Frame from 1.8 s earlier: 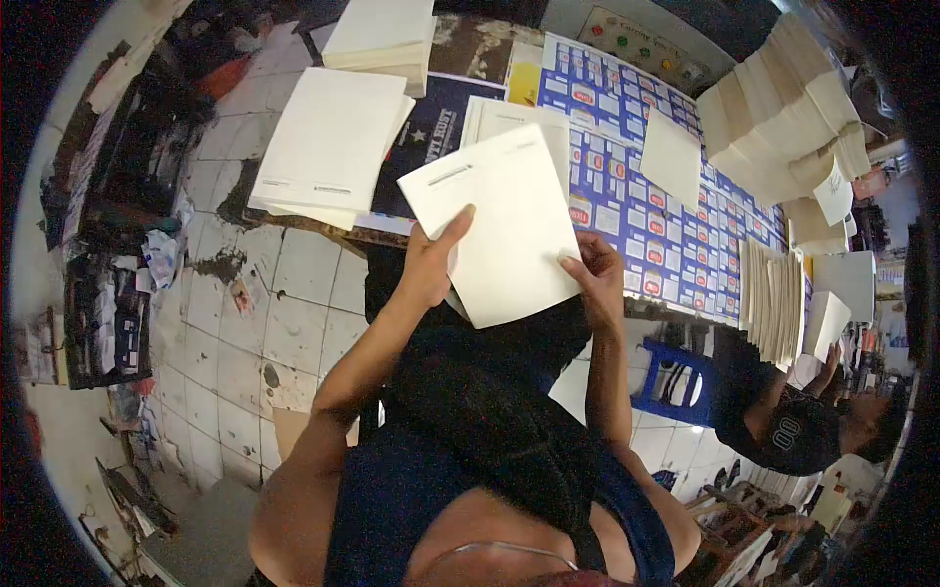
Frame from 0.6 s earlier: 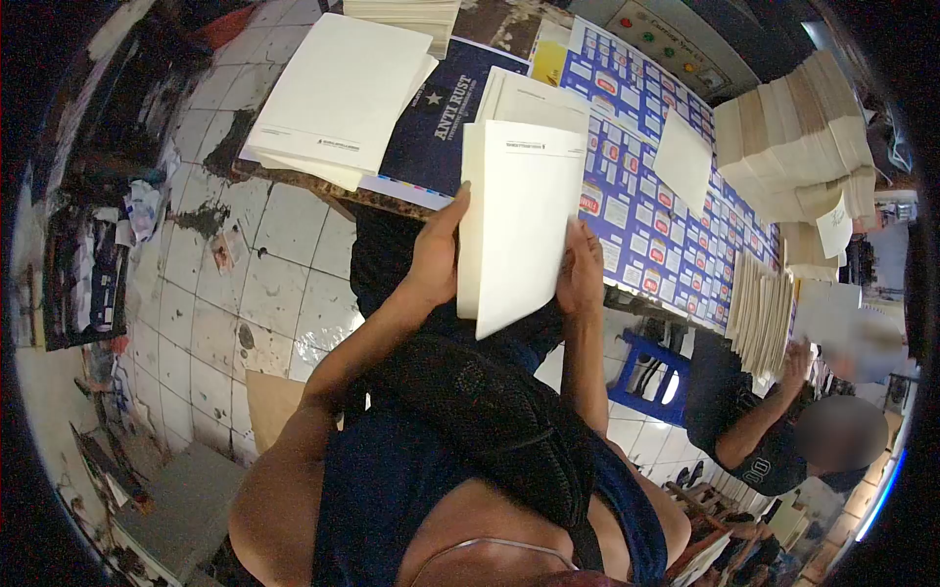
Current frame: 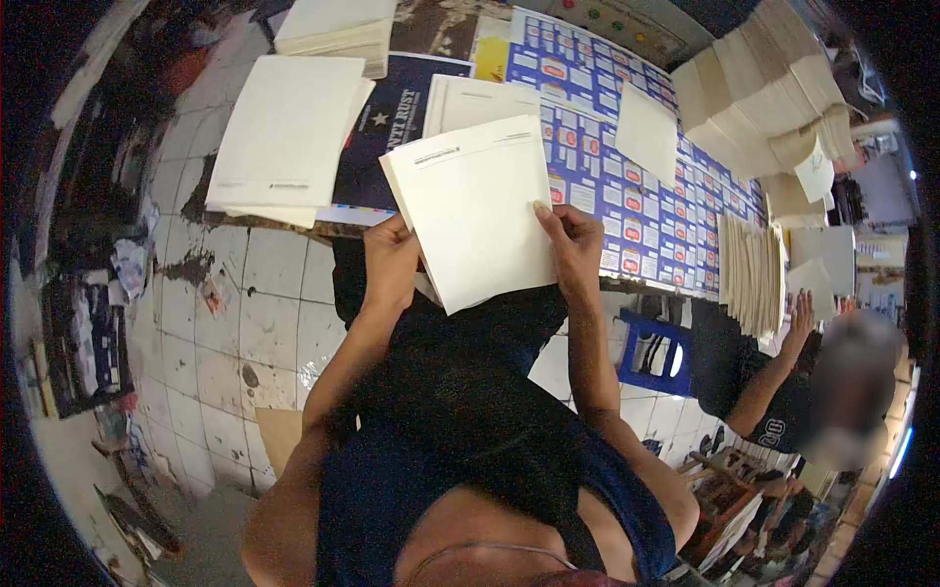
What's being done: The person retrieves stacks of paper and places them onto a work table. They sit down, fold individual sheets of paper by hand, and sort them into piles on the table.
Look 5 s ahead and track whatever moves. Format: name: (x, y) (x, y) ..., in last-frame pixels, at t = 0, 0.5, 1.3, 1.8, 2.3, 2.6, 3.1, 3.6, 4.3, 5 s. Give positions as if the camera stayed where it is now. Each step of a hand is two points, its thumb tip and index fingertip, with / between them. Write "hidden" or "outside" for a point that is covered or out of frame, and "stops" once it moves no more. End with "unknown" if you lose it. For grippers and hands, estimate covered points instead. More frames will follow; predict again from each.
cream printed paper sheets: (476, 210) (495, 148) (504, 133) (504, 133) (504, 133) (504, 133) (504, 133) (504, 133) hidden hidden
cream printed paper sheet: hidden (663, 100) (653, 131) (653, 131) (653, 131) (653, 131) (653, 131) (653, 131) (653, 131) hidden
cream printed paper sheets: (286, 132) (286, 132) (286, 130) (326, 151) (331, 222) (385, 223) (418, 225) (446, 219) (451, 204) (530, 154)
cream printed paper sheet: hidden hidden hidden hidden hidden hidden hidden hidden (485, 170) (647, 131)
left hand: (434, 222)/(438, 214) (456, 152)/(455, 145) (401, 152)/(345, 91) (355, 268)/(365, 242) (334, 255)/(331, 241) (378, 262)/(372, 237) (414, 238)/(402, 214) (379, 204)/(419, 207) (425, 211)/(427, 202) (484, 154)/(452, 109)
right hand: (540, 208)/(538, 225) (690, 127)/(681, 143) (653, 161)/(661, 153) (430, 133)/(391, 164) (425, 305)/(428, 296) (459, 249)/(479, 201) (476, 227)/(476, 218) (499, 208)/(483, 216) (572, 180)/(562, 182) (686, 138)/(694, 144)

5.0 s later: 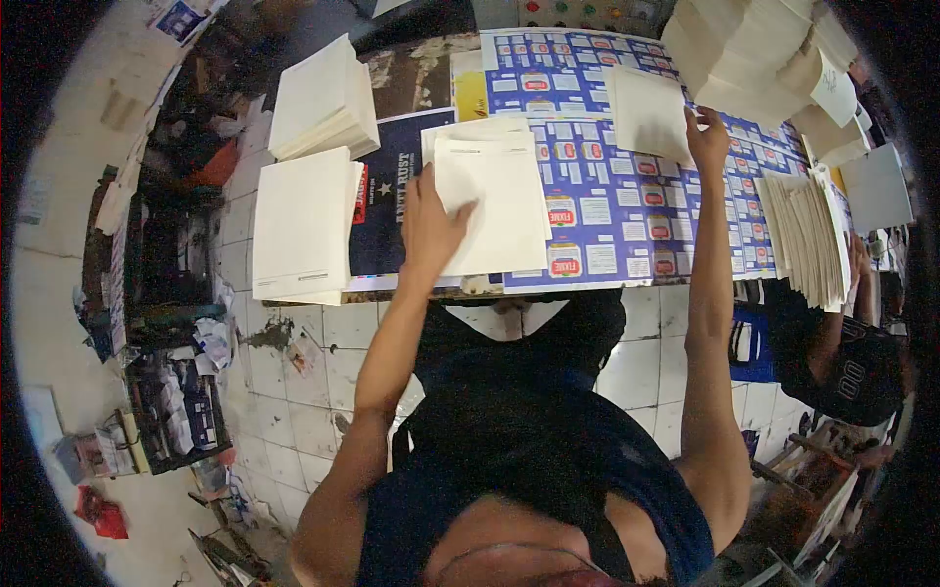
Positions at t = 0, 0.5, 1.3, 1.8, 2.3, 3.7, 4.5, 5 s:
cream printed paper sheets: (489, 201) (411, 226) (411, 226) (411, 226) (411, 226) (411, 226) hidden hidden
cream printed paper sheets: (301, 220) (329, 233) (415, 281) (457, 295) (461, 283) (453, 285) (476, 172) (473, 186)
cream printed paper sheet: hidden hidden hidden hidden hidden hidden (652, 92) (647, 115)
left hand: (470, 203)/(429, 170) (347, 296)/(336, 264) (375, 306)/(375, 283) (431, 289)/(437, 279) (413, 293)/(436, 286) (432, 287)/(432, 277) (444, 172)/(447, 165) (425, 211)/(357, 172)
right hand: (687, 108)/(700, 110) (467, 162)/(455, 165) (490, 282)/(483, 269) (492, 296)/(499, 271) (504, 278)/(503, 267) (520, 265)/(510, 278) (690, 101)/(688, 105) (681, 105)/(692, 106)

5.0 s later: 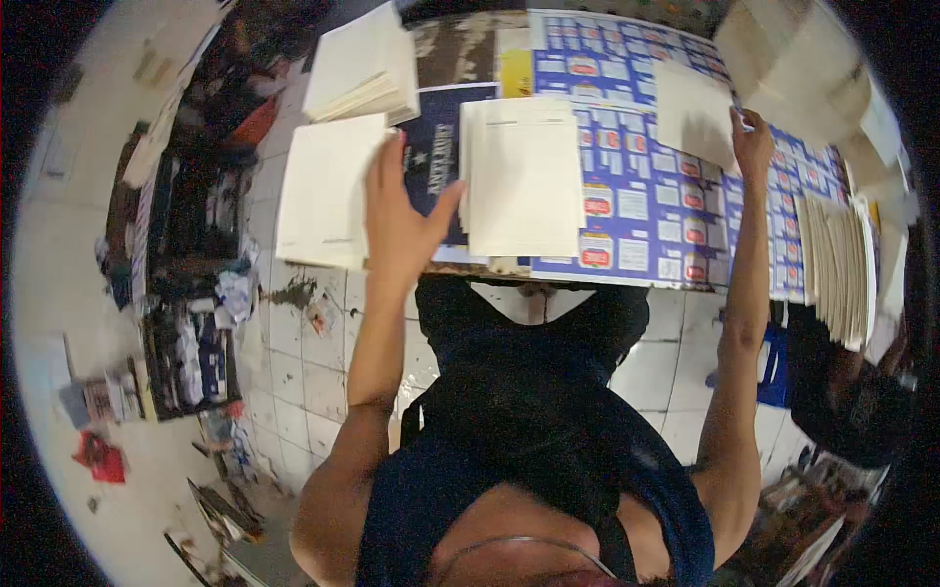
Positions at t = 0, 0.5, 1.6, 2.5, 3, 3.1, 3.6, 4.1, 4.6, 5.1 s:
cream printed paper sheets: (329, 191) (376, 234) (436, 262) (445, 249) (483, 232) (506, 208) (574, 153) (543, 140) (533, 184) (473, 203)
cream printed paper sheet: hidden hidden hidden hidden hidden hidden hidden (700, 73) (699, 113) (698, 114)
left hand: (458, 184)/(391, 138) (364, 307)/(378, 279) (416, 281)/(424, 266) (405, 240)/(433, 233) (459, 247)/(459, 235) (465, 232)/(467, 220) (533, 179)/(532, 160) (492, 144)/(486, 123) (500, 164)/(479, 145) (366, 254)/(355, 224)
right hand: (730, 109)/(741, 112) (462, 147)/(448, 173) (505, 248)/(512, 249) (501, 237)/(492, 224) (560, 216)/(554, 224) (583, 201)/(575, 211) (657, 164)/(652, 162) (751, 92)/(746, 103) (735, 113)/(748, 112) (560, 120)/(556, 113)

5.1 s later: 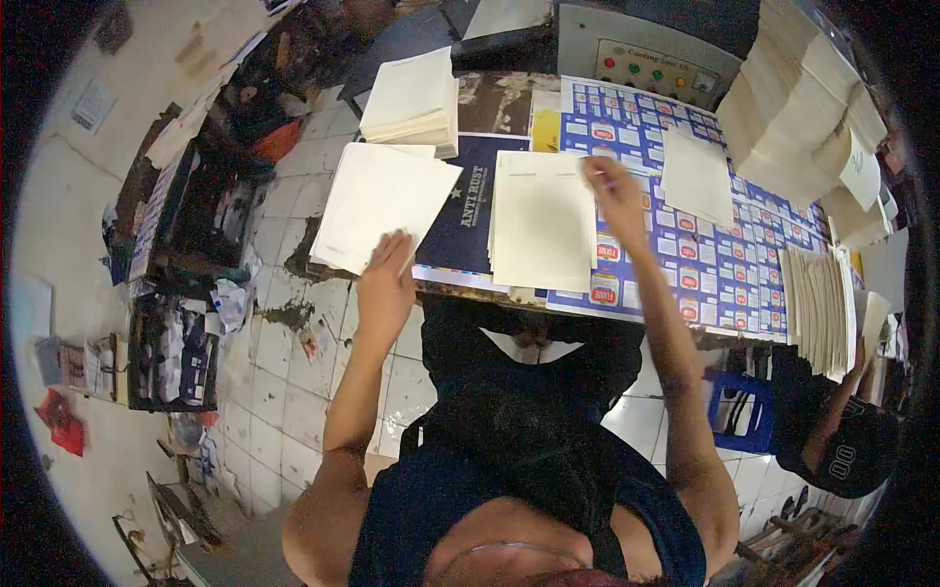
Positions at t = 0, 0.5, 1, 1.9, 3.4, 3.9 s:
cream printed paper sheets: (389, 208) (441, 244) (512, 275) (524, 284) (538, 151) (552, 194)
left hand: (408, 262)/(404, 233) (368, 317)/(351, 292) (495, 278)/(499, 269) (501, 273)/(504, 265) (513, 156)/(493, 134) (414, 245)/(384, 201)
right hand: (590, 170)/(586, 165) (482, 236)/(478, 234) (567, 302)/(570, 288) (580, 271)/(564, 275) (608, 185)/(604, 177) (608, 208)/(611, 198)

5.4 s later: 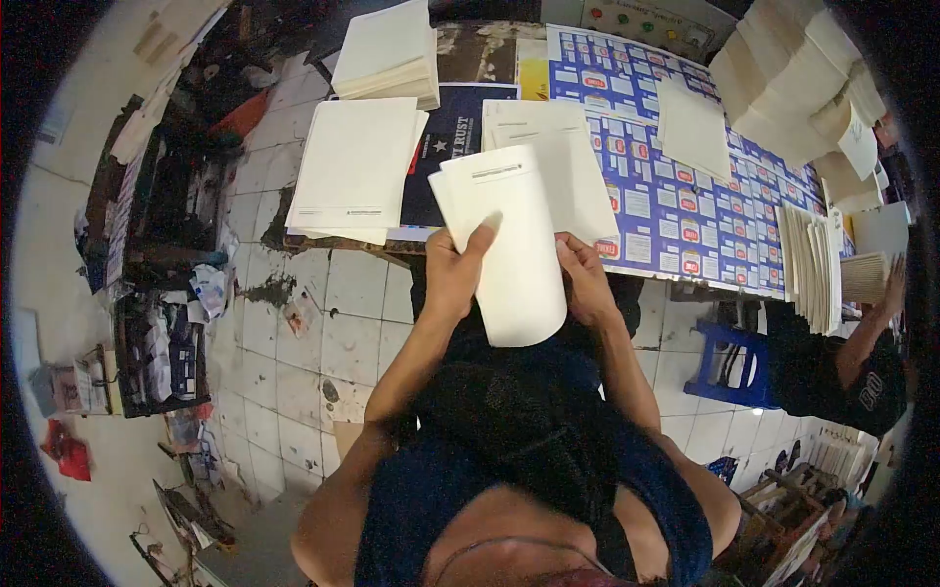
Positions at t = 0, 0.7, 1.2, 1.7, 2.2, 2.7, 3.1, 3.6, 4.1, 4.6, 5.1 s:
cream printed paper sheets: (505, 244) (513, 240) (501, 245) (494, 220) (495, 230) (492, 233) (490, 224) (432, 197) (498, 205) (555, 178) (550, 163)
cream printed paper sheet: hidden hidden hidden hidden hidden hidden hidden (527, 203) (691, 104) (689, 126) (689, 126)
left hand: (491, 225)/(499, 221) (459, 227)/(495, 208) (452, 231)/(489, 216) (442, 224)/(467, 228) (475, 242)/(483, 228) (466, 236)/(469, 228) (447, 220)/(456, 217) (450, 218)/(453, 216) (454, 233)/(450, 227) (491, 192)/(495, 186) (384, 163)/(338, 141)
right hand: (555, 242)/(544, 245) (563, 234)/(541, 238) (550, 230)/(532, 243) (536, 210)/(532, 208) (542, 207)/(525, 212) (561, 208)/(548, 222) (583, 197)/(564, 210) (587, 199)/(582, 219) (724, 114)/(728, 124) (600, 206)/(587, 200) (615, 192)/(631, 171)

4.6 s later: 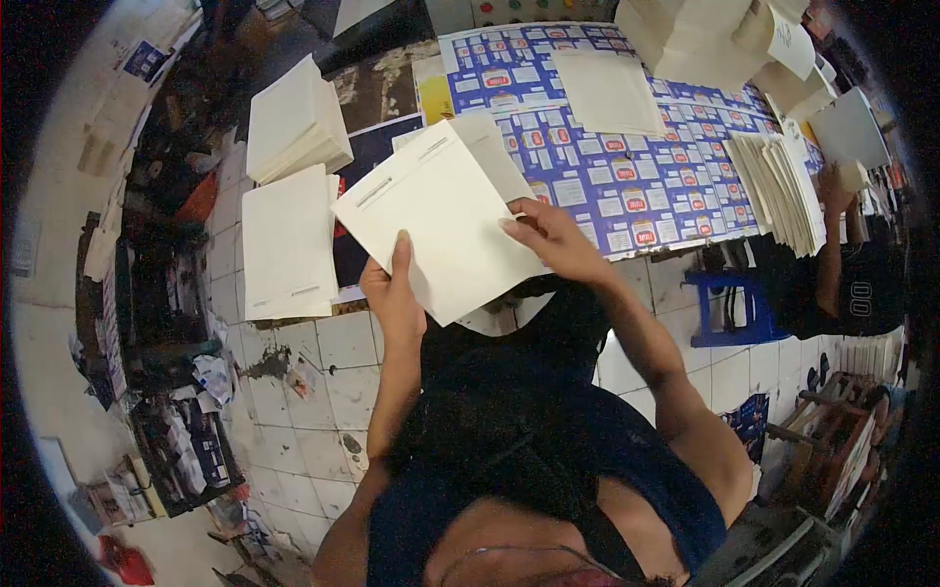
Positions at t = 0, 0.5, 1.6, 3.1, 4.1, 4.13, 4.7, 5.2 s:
cream printed paper sheets: (286, 242) (287, 240) (434, 245) (449, 287) (401, 288) (400, 285) (438, 231) (477, 191)
cream printed paper sheet: hidden hidden hidden hidden (465, 240) (467, 238) (588, 83) (605, 91)
left hand: (401, 242)/(406, 233) (297, 249)/(253, 242) (361, 313)/(366, 286) (417, 298)/(415, 287) (403, 281)/(407, 278) (403, 280)/(407, 276) (422, 250)/(421, 243) (450, 205)/(412, 185)
right hand: (513, 219)/(503, 215) (533, 194)/(544, 166) (456, 251)/(459, 236) (490, 260)/(500, 271) (520, 223)/(522, 234) (523, 220)/(525, 231) (627, 74)/(632, 84) (634, 104)/(642, 97)

